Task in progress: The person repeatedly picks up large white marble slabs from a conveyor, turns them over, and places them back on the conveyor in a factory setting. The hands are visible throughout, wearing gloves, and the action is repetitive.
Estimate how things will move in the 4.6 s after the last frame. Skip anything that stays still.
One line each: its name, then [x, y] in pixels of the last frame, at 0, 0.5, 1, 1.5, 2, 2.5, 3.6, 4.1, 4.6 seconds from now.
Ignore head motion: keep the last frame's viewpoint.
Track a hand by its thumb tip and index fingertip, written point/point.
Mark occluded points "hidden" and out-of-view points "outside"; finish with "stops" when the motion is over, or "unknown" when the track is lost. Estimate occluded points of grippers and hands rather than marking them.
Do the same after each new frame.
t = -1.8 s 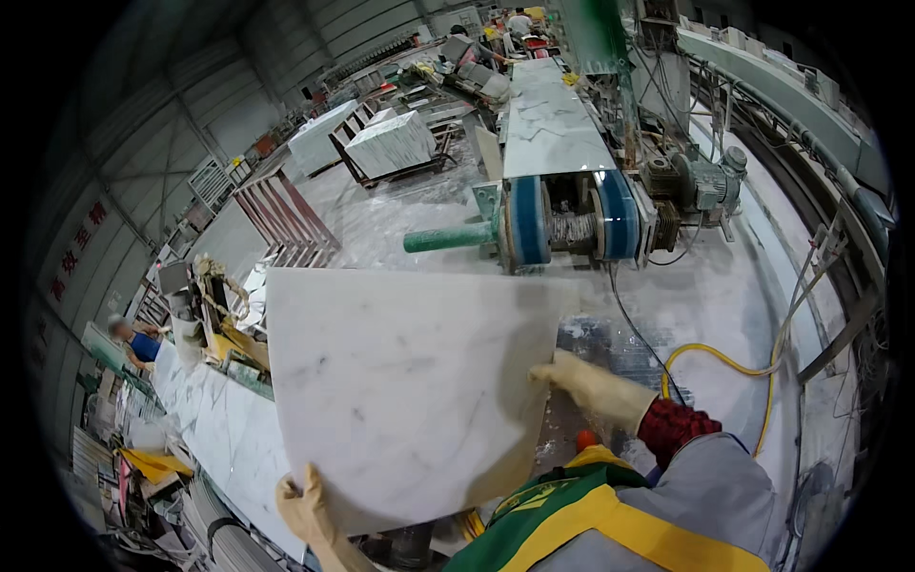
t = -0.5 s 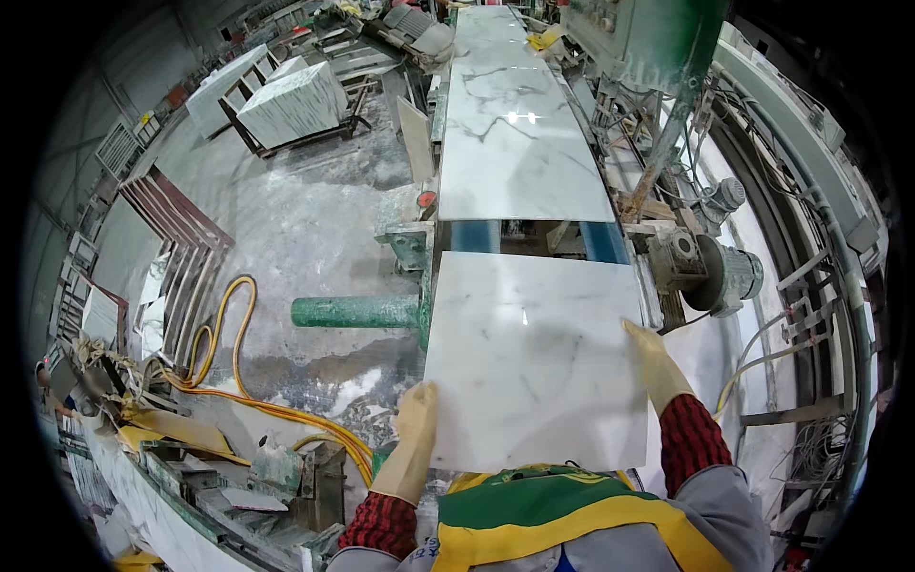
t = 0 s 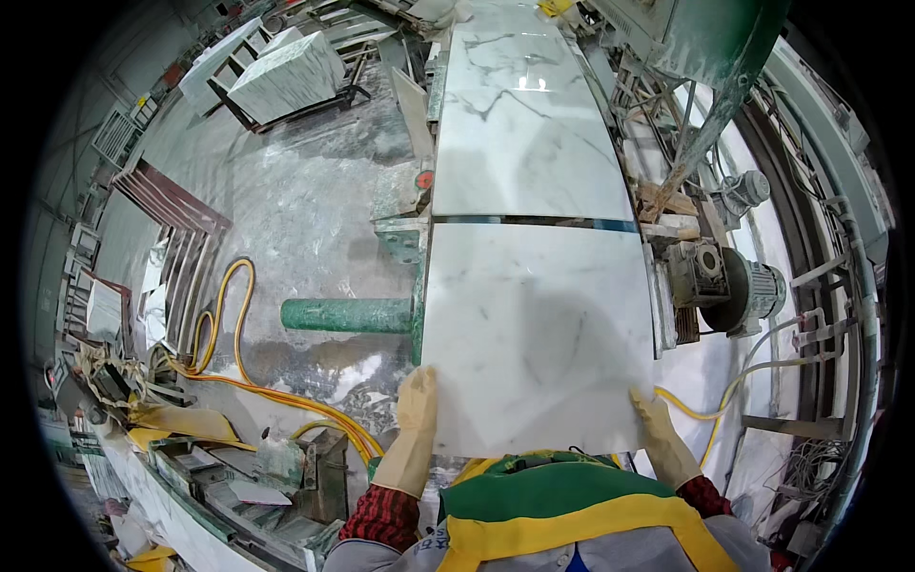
white marble slab: [536, 336] [549, 315] [550, 305] [557, 297] [557, 253] [537, 221] [613, 278] [623, 318] [603, 341]
left hand: [430, 367]/[428, 370] [432, 354]/[430, 360] [427, 344]/[426, 351] [431, 343]/[426, 352] [485, 319]/[472, 284] [505, 301]/[492, 269] [408, 382]/[403, 374] [404, 374]/[405, 363] [409, 379]/[415, 369]
right hand: [632, 391]/[626, 389] [633, 370]/[628, 370] [629, 364]/[625, 366] [630, 366]/[629, 367] [593, 311]/[608, 274] [580, 246]/[592, 210] [521, 255]/[526, 221] [437, 384]/[423, 359] [507, 381]/[490, 358]

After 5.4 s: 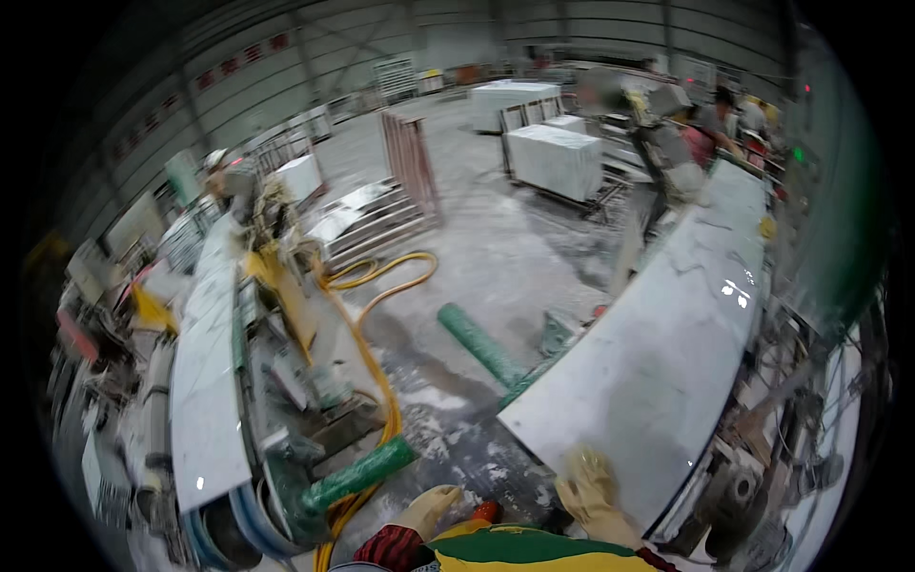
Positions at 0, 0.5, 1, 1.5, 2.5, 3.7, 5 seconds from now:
white marble slab: [622, 415] [636, 407] [661, 365] [655, 356] stops
white marble slab: [207, 436] [207, 436] [207, 436] [207, 436] [207, 436] [187, 470] [194, 471]
left hand: [455, 498]/[457, 490] outside/[393, 570] outside outside [216, 567]/[203, 561] [206, 507]/[196, 491] [207, 506]/[196, 492]
right hand: [562, 486]/[574, 457] [550, 455]/[546, 416] [571, 435]/[576, 406] [355, 525]/[350, 505] [257, 470]/[244, 452] [249, 473]/[240, 456] [243, 459]/[234, 444]

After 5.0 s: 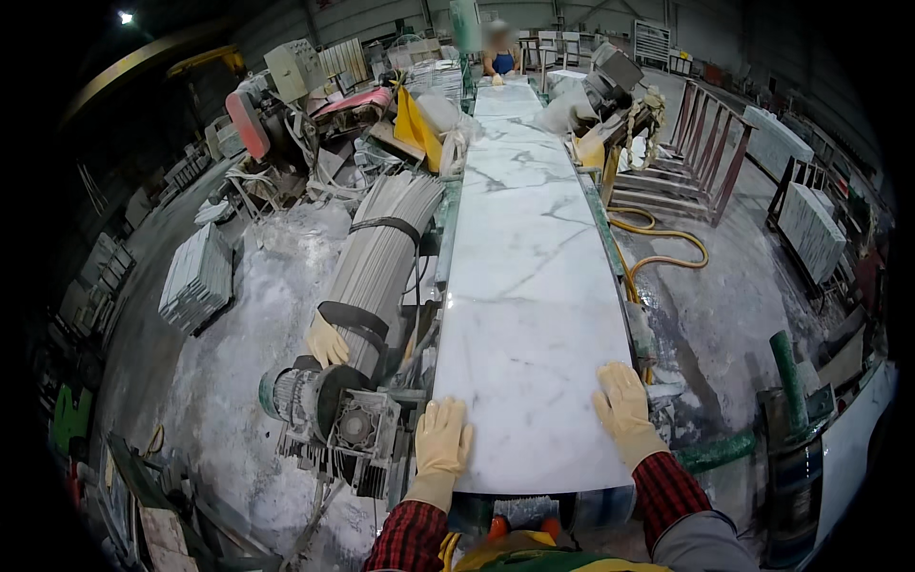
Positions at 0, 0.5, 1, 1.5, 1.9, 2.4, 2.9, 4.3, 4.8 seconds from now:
white marble slab: [532, 393] [530, 398] [531, 405] [531, 410] [530, 412] [531, 417] [534, 427] [534, 431] [525, 434]
left hand: [469, 429]/[459, 404] [468, 433]/[459, 408] [466, 437]/[457, 412] [465, 441]/[456, 416] [464, 444]/[456, 420] [463, 445]/[455, 421] [463, 448]/[455, 424] [480, 454]/[482, 429] [472, 453]/[476, 428]
right hand: [601, 394]/[604, 373] [600, 399]/[604, 376] [600, 403]/[605, 380] [601, 407]/[605, 386] [601, 410]/[606, 389] [606, 434]/[610, 415] [613, 502]/[619, 483] [599, 372]/[605, 346] [594, 376]/[606, 352]

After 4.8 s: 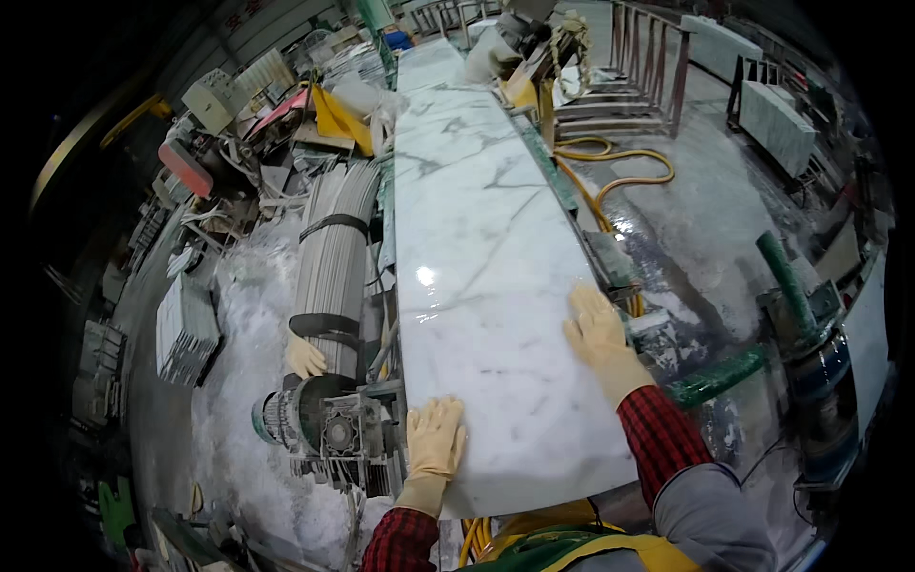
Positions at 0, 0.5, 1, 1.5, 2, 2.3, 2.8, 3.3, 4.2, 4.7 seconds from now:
white marble slab: [508, 400] [510, 402] [512, 413] [516, 418] [525, 414] [533, 386] [491, 391] [488, 399] [528, 437] [521, 420]
left hand: [462, 430]/[459, 405] [469, 424]/[463, 399] [471, 437]/[464, 412] [462, 499]/[460, 480] [471, 481]/[463, 457] [508, 496]/[486, 452] [494, 451]/[489, 441] [496, 455]/[488, 442] [473, 506]/[472, 480] [463, 519]/[466, 479]
right hand: [569, 322]/[575, 293] [602, 411]/[615, 384] [612, 459]/[627, 438] [611, 470]/[624, 452] [620, 462]/[634, 437] [627, 442]/[632, 416] [578, 422]/[555, 419] [574, 437]/[554, 435] [597, 539]/[595, 527] [595, 482]/[578, 479]

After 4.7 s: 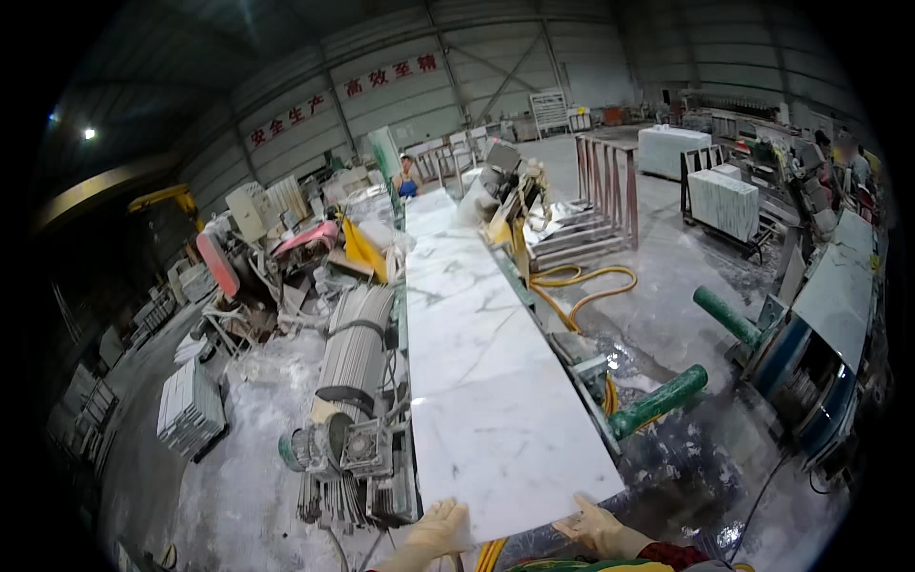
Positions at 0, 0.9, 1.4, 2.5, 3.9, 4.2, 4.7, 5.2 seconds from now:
white marble slab: [508, 450] [493, 467] [520, 453] [530, 453] [708, 404] [754, 415] [769, 429] [781, 417]
left hand: [461, 541]/[463, 503] [423, 492]/[431, 475] [474, 460]/[470, 435] [504, 416]/[498, 395] [640, 376]/[631, 389] [691, 383]/[680, 401] [729, 379]/[719, 391] [749, 362]/[739, 373]
right hand: [580, 503]/[566, 507] [569, 502]/[562, 513] [585, 502]/[578, 512] [604, 526]/[591, 520] [771, 446]/[769, 445] [822, 422]/[819, 420] [821, 452]/[813, 474] [828, 443]/[821, 453]

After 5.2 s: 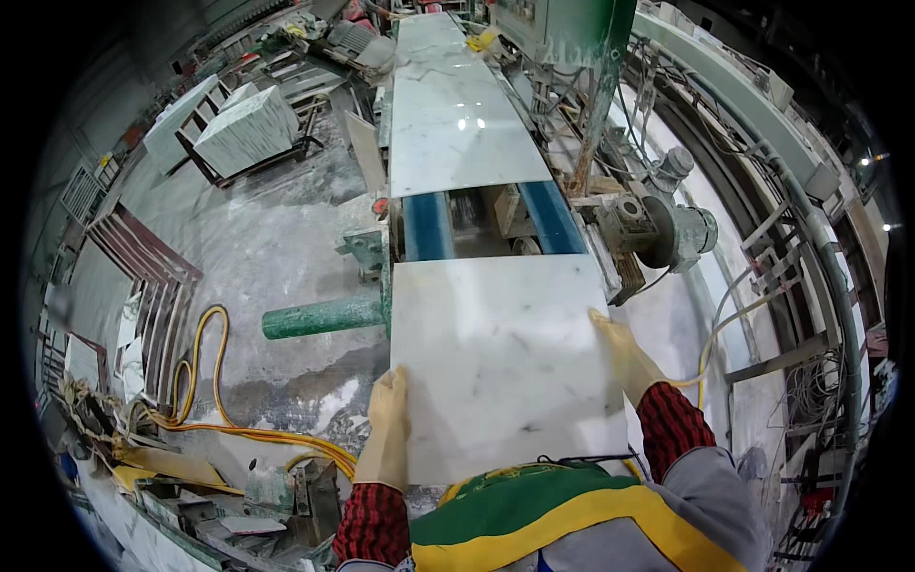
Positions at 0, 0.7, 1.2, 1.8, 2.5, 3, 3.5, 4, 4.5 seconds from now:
white marble slab: [503, 365] [496, 277] [487, 253] [483, 266] [482, 240] [477, 203] [472, 216] [483, 242] [485, 210]
left hand: [398, 367]/[400, 373] [393, 316]/[378, 321] [394, 330]/[396, 346] unknown
right hand: [594, 318]/[587, 320] [594, 342]/[587, 345] [584, 313]/[580, 322] [588, 303]/[581, 312] [587, 305]/[579, 312] [549, 285]/[553, 256] [526, 243]/[525, 218] [523, 227]/[518, 206] [401, 326]/[387, 315]

